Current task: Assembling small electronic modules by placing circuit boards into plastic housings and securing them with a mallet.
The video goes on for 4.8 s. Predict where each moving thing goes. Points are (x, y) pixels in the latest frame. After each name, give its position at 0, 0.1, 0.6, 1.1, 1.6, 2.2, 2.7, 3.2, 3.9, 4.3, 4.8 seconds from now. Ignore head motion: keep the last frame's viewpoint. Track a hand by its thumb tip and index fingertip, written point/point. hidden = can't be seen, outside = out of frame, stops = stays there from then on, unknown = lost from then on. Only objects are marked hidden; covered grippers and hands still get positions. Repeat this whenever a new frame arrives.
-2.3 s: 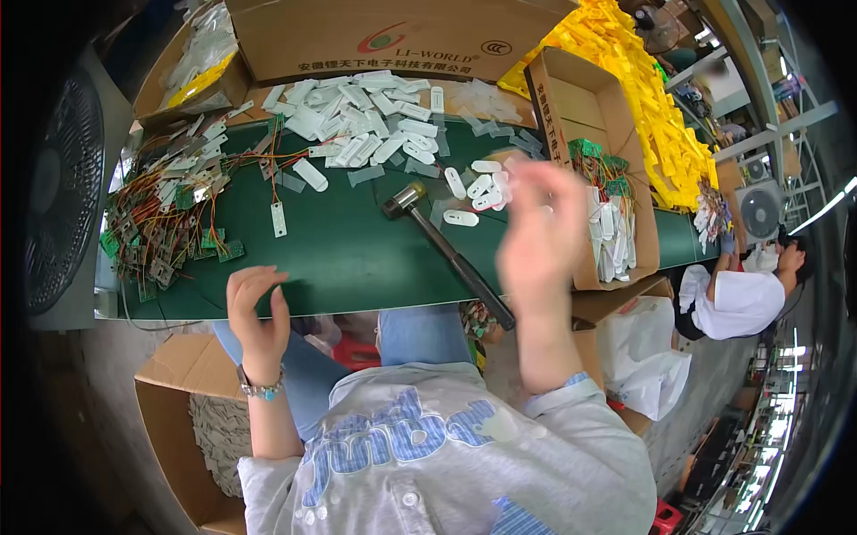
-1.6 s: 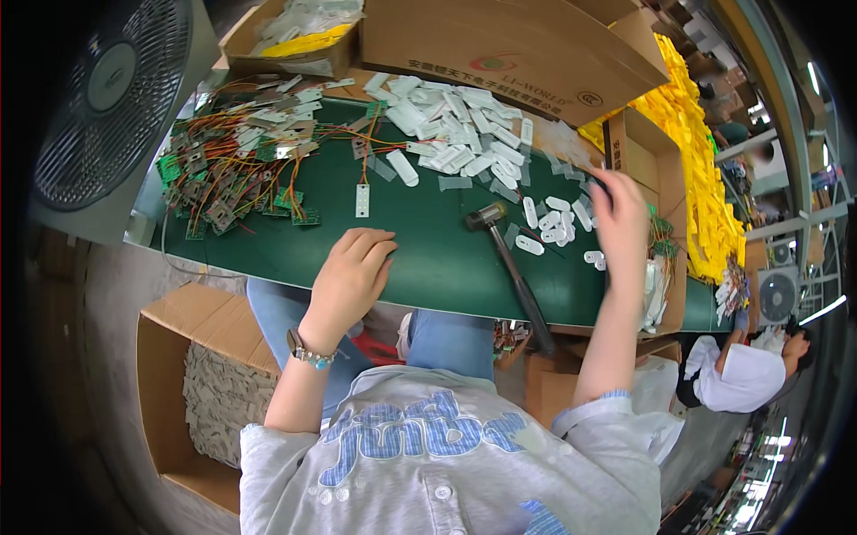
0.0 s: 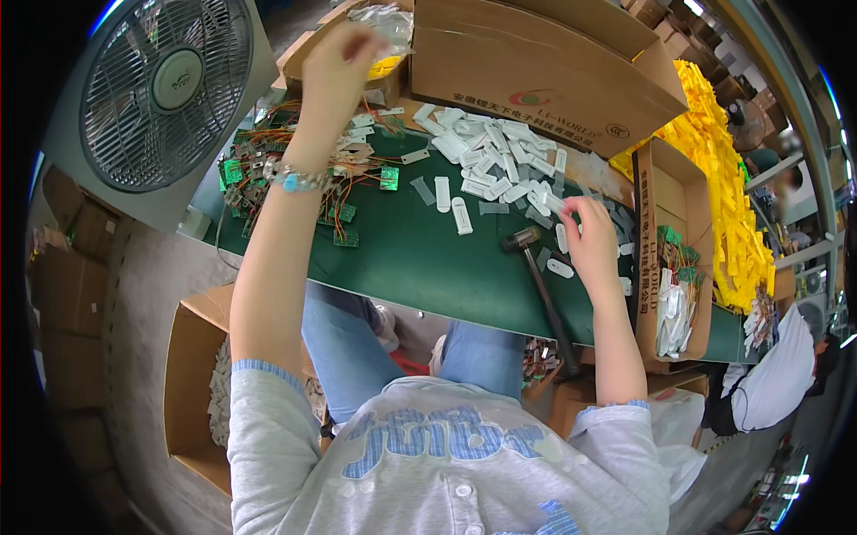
wired circuit board with white LED strip: (367, 60) (388, 84) (391, 153) (412, 262) (413, 273) (413, 274) (412, 275) (414, 283) (422, 272) stops
white plastic housing: (554, 206) (551, 219) (492, 271) (483, 286) (487, 288) (474, 285) stops
left hand: (384, 43)/(377, 46) (398, 76)/(393, 77) (394, 136)/(406, 114) (463, 272)/(463, 266) (476, 284)/(472, 279) (446, 289)/(449, 280) (444, 292)/(449, 285) (445, 297)/(449, 291) (446, 294)/(446, 282) (442, 299)/(441, 289) (441, 302)/(447, 289)
right hand: (562, 216)/(568, 209) (558, 232)/(565, 224) (490, 291)/(495, 267) (497, 302)/(491, 273) (485, 298)/(488, 274) (479, 304)/(470, 284) stops

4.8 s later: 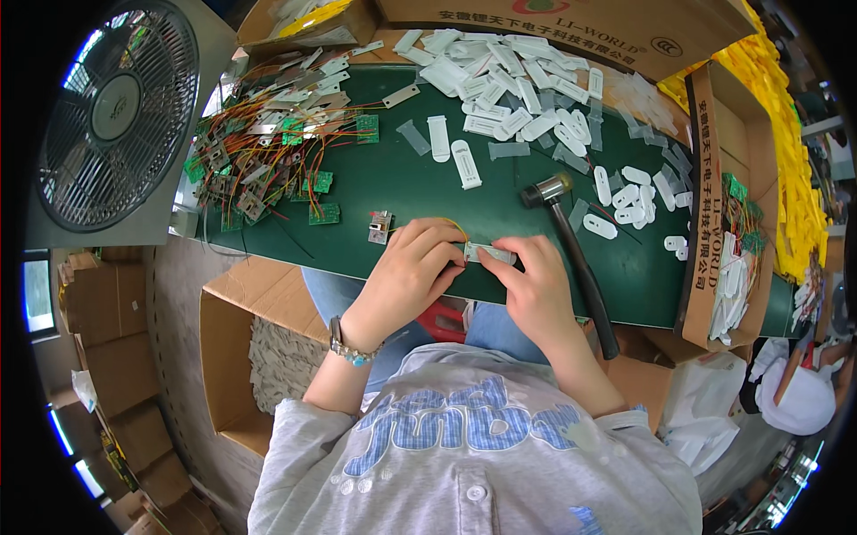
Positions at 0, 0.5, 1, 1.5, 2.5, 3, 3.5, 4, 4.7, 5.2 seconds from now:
clear plastic cover: hidden hidden hidden hidden hidden (643, 129) (542, 243) (548, 255) (495, 252) (491, 251)
left hand: (452, 271)/(457, 257) (457, 276)/(468, 242) (458, 263)/(465, 246) (463, 271)/(470, 240) (469, 262)/(473, 236) (470, 263)/(473, 242) (473, 265)/(477, 239) (471, 267)/(476, 241) (472, 271)/(477, 238) (479, 271)/(478, 235)
right hand: (504, 274)/(483, 252) (505, 273)/(484, 253) (506, 273)/(484, 253) (509, 271)/(486, 252) (648, 173)/(644, 160) (644, 141)/(653, 132) (541, 253)/(533, 236) (554, 274)/(539, 252) (505, 263)/(495, 249) (505, 263)/(494, 248)

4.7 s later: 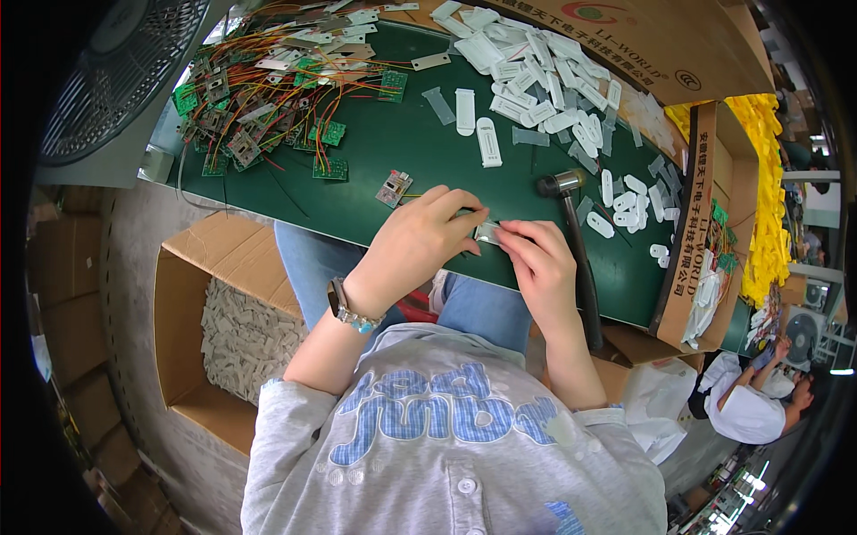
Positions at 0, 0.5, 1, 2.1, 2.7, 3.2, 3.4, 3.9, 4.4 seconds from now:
black-handled mallet: (580, 250) (580, 250) (580, 250) (580, 250) (580, 250) (578, 247) (578, 247) (586, 245) (559, 280)
right hand: (504, 247)/(499, 231) (504, 247)/(498, 229) (504, 245)/(497, 228) (505, 245)/(493, 231) (511, 253)/(493, 230) (575, 289)/(597, 276) (574, 288)/(595, 277) (571, 296)/(579, 296) (579, 330)/(589, 312)

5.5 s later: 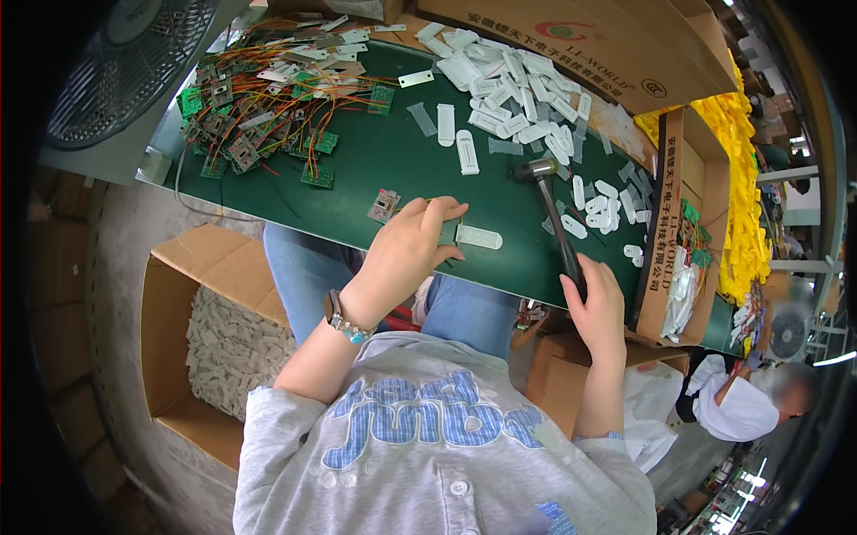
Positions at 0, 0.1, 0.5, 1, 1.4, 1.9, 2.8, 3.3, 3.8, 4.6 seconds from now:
wired circuit board with white LED strip: (428, 219) (430, 218) (454, 183) (691, 264) (687, 255) stops
white plastic housing: (478, 238) (479, 238) (497, 185) (683, 284) stops
clear plastic cover: (479, 238) (481, 238) (498, 186) (683, 284) hidden hidden hidden hidden hidden hidden
white plastic housing: hidden hidden hidden hidden hidden (525, 100) (483, 241) (479, 241) stops
wired green circuit board with white LED strip: (415, 79) (415, 79) (415, 79) (415, 79) (415, 79) (415, 79) (410, 79) outside (438, 18) (321, 43)
left hand: (456, 253)/(452, 208) (455, 253)/(453, 208) (487, 344)/(515, 321) (470, 528)/(512, 534) (453, 218)/(471, 182) (449, 215)/(459, 178) (401, 90)/(395, 78) outside outside (328, 5)/(334, 7)
right hand: (562, 280)/(576, 258) (556, 263)/(574, 238) (519, 214)/(512, 185) (697, 278)/(701, 267) (601, 157)/(597, 149) (522, 112)/(531, 109) (473, 265)/(486, 246) (467, 266)/(483, 253) (480, 260)/(484, 251) (484, 261)/(485, 253)

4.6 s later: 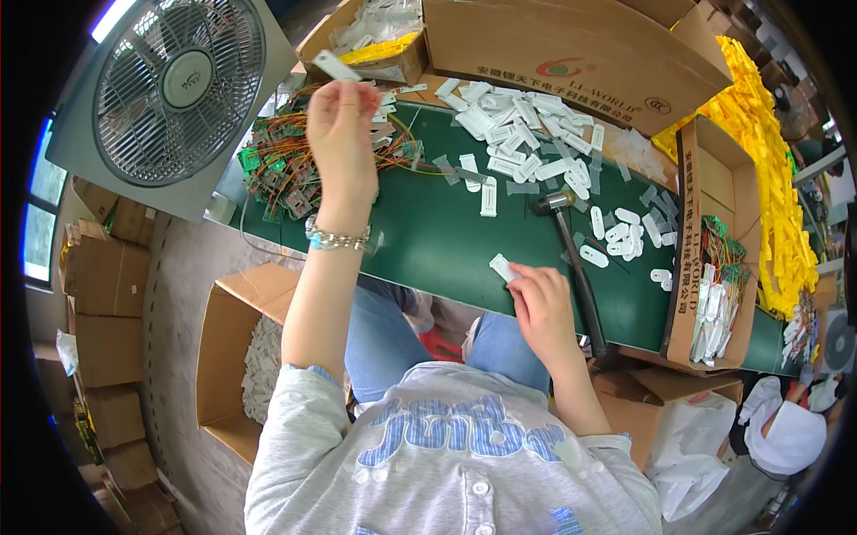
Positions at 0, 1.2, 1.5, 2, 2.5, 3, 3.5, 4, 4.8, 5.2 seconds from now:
wired green circuit board with white LED strip: (351, 114) (446, 260) (448, 259) (448, 259) (449, 260) (489, 255) (557, 403) (591, 374) hidden hidden
left hand: (351, 81)/(357, 82) (476, 286)/(488, 276) (468, 293)/(485, 275) (467, 284)/(475, 273) (467, 264)/(463, 261) (484, 259)/(487, 254) (547, 390)/(563, 388) (518, 377)/(534, 366) (490, 365)/(502, 352) (429, 242)/(438, 234)
right hand: (514, 294)/(513, 286) (514, 294)/(517, 262) (517, 300)/(504, 279) (514, 302)/(502, 281) (517, 302)/(503, 280) (509, 296)/(517, 253) (481, 403)/(518, 336) (583, 374)/(571, 380) (542, 378)/(543, 376) (553, 355)/(556, 352)

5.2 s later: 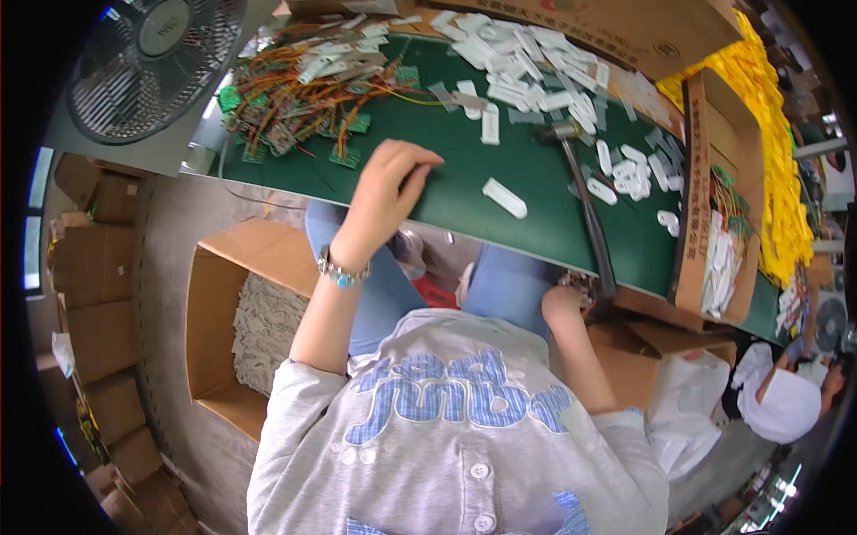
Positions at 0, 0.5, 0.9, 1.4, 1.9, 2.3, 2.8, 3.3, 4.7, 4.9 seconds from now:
wired green circuit board with white LED strip: (407, 76) (407, 76) (407, 76) (407, 76) (407, 76) (407, 76) (407, 76) (400, 84) (353, 43) (378, 78)
left hand: (422, 174)/(432, 164) (415, 160)/(437, 142) (390, 149)/(419, 127) (382, 144)/(413, 121) (380, 149)/(413, 125) (384, 162)/(419, 135) (411, 182)/(437, 158) (396, 87)/(395, 72) (342, 48)/(339, 38) (326, 56)/(321, 45)
right hand: (549, 301)/(552, 298) (525, 292)/(531, 288) (509, 288)/(515, 284) (506, 285)/(513, 281) (506, 287)/(511, 284) (511, 288)/(516, 284) (543, 300)/(545, 301) (540, 288)/(541, 287) (537, 298)/(537, 297) (536, 302)/(536, 301)

